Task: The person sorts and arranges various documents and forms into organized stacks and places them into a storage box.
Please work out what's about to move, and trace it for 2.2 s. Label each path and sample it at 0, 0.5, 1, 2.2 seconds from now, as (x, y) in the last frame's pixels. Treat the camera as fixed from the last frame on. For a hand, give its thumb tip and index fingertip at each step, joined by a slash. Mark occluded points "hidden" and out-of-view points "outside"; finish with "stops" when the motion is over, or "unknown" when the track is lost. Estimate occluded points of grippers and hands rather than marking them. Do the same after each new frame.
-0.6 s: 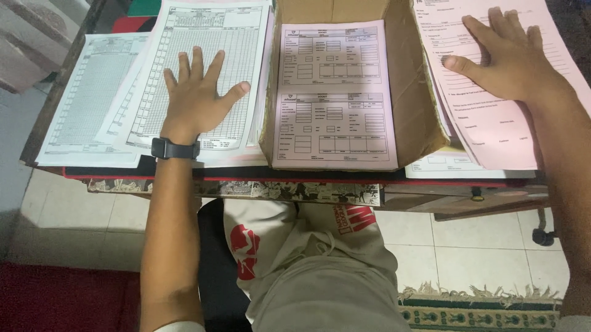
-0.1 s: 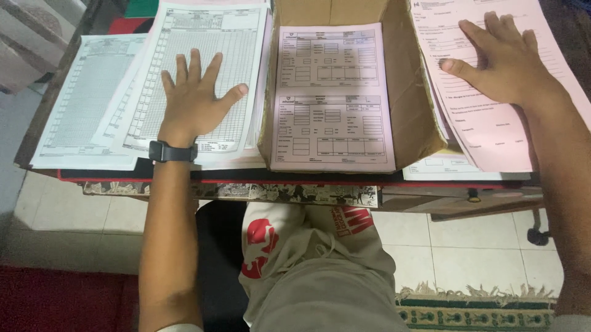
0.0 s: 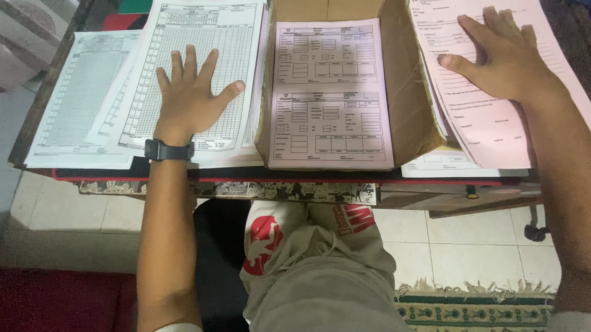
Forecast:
left hand: (241, 82)/(214, 48) (243, 82)/(216, 48) (242, 79)/(216, 47) (238, 101)/(231, 97)
right hand: (445, 58)/(461, 19) (444, 56)/(462, 18) (453, 51)/(468, 13) (467, 68)/(468, 57)

